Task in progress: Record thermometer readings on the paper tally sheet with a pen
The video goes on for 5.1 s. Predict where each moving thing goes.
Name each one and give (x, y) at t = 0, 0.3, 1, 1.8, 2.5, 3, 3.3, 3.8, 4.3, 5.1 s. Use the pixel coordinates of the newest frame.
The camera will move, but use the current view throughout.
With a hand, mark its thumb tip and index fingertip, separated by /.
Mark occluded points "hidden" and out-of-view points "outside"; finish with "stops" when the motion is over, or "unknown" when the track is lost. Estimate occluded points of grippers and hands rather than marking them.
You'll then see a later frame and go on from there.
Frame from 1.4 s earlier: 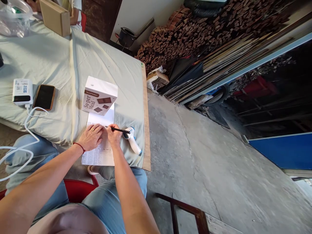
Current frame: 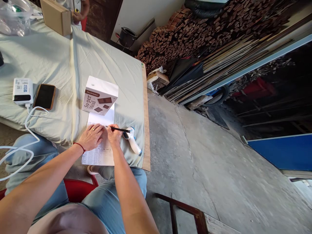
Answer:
black pen: (119, 129) (119, 129) (120, 129) (119, 129) (120, 133) (130, 142) (125, 128) (112, 115) (114, 113) (127, 140)
white infrared thermometer: (132, 140) (132, 140) (132, 140) (132, 140) (132, 140) (128, 133) (121, 114) (107, 101) (107, 99) (127, 130)
right hand: (110, 126)/(109, 128) (109, 126)/(109, 128) (111, 126)/(110, 128) (110, 126)/(109, 128) (117, 125)/(115, 123) (126, 136)/(132, 132) (117, 118)/(120, 115) (104, 102)/(107, 103) (105, 99)/(110, 105) (126, 132)/(129, 130)

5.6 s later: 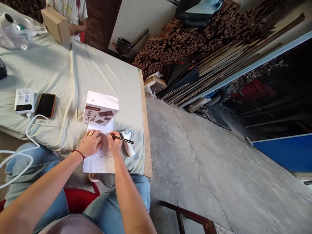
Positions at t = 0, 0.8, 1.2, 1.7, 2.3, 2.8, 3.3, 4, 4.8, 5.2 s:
black pen: (121, 138) (118, 138) (119, 138) (118, 138) (118, 138) (118, 138) (118, 138) (119, 138) (130, 149) (130, 146)
white infrared thermometer: (128, 142) (128, 142) (128, 142) (128, 142) (128, 142) (128, 142) (128, 142) (128, 142) (126, 138) (120, 131)
left hand: (101, 142)/(102, 139) (101, 144)/(104, 138) (102, 143)/(103, 138) (102, 143)/(104, 138) (102, 143)/(104, 138) (101, 143)/(103, 138) (101, 143)/(104, 138) (101, 143)/(103, 139) (88, 122)/(85, 110) (88, 117)/(85, 111)
right hand: (110, 134)/(110, 133) (107, 134)/(107, 134) (108, 134)/(107, 135) (108, 134)/(107, 135) (108, 134)/(107, 135) (108, 134)/(108, 135) (108, 134)/(108, 135) (109, 134)/(109, 135) (125, 143)/(129, 139) (119, 136)/(123, 133)

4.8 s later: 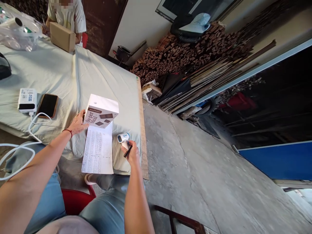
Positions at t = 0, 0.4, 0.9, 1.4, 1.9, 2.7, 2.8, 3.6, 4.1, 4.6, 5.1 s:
black pen: (128, 151) (128, 148) (117, 131) (117, 129) (121, 134) (127, 151) (126, 145) (117, 141) stops
white infrared thermometer: (124, 140) (120, 133) (109, 115) (109, 114) (112, 117) (127, 141) stops
left hand: (88, 123)/(87, 111) (89, 118)/(86, 113) (87, 116)/(86, 114) (88, 117)/(86, 114) (91, 121)/(87, 113) (94, 138)/(96, 135) (98, 141)/(102, 137) (100, 144)/(102, 140) stops
right hand: (123, 145)/(127, 141) (118, 137)/(122, 135) (110, 119)/(113, 120) (109, 117)/(112, 120) (113, 121)/(116, 123) (122, 138)/(119, 135) (117, 135)/(113, 135) (108, 137)/(107, 138) stops

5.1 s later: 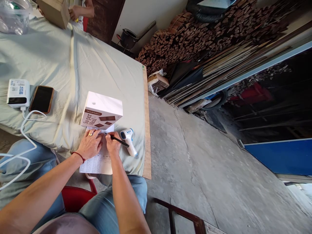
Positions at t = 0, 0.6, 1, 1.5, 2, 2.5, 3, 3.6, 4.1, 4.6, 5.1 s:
black pen: (118, 140) (120, 140) (118, 140) (131, 149) (126, 140) (120, 130) (120, 128) (128, 147) (129, 151) (118, 142) (116, 142)
white infrared thermometer: (129, 140) (129, 140) (129, 140) (128, 137) (120, 125) (111, 110) (111, 109) (123, 127) (128, 136) (130, 141) (130, 141)
white and brown Super Meal box: (102, 111) (102, 111) (102, 111) (102, 111) (101, 107) (100, 105) (99, 104) (100, 110) stops
left hand: (100, 142)/(103, 137) (100, 142)/(104, 137) (100, 142)/(103, 137) (86, 128)/(82, 123) (87, 118)/(86, 110) (86, 114)/(85, 110) (86, 114)/(85, 111) (89, 124)/(85, 110) (87, 129)/(82, 123) (99, 143)/(103, 137) (100, 143)/(104, 137)
right hand: (109, 134)/(109, 135) (111, 135)/(110, 135) (110, 134)/(109, 136) (129, 139)/(130, 137) unknown

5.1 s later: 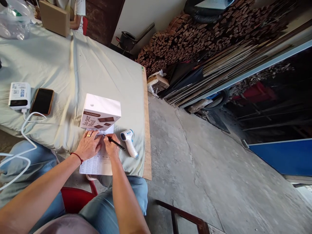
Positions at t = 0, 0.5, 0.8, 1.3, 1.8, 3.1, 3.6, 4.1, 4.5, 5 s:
black pen: (115, 142) (116, 142) (115, 143) (117, 143) (116, 143) (132, 153) (124, 143) (110, 142) (110, 140) (116, 145)
white infrared thermometer: (129, 142) (129, 142) (129, 142) (129, 142) (129, 142) (128, 138) (110, 125) (103, 123) (102, 121) (106, 124)
white and brown Super Meal box: (100, 112) (100, 112) (100, 112) (100, 112) (100, 112) (100, 112) (98, 106) stops
left hand: (100, 144)/(103, 137) (99, 143)/(102, 137) (99, 143)/(102, 137) (99, 143)/(102, 137) (99, 143)/(102, 137) (85, 125)/(79, 111) (85, 114)/(84, 112) (86, 115)/(85, 111) (88, 116)/(84, 112) (89, 117)/(84, 112)
right hand: (106, 136)/(106, 137) (107, 137)/(106, 137) (107, 136)/(107, 137) (108, 137)/(107, 137) (108, 137)/(107, 137) (128, 142)/(131, 142) (112, 131)/(114, 132) (103, 127)/(106, 133) (102, 127)/(106, 132) (106, 129)/(110, 135)

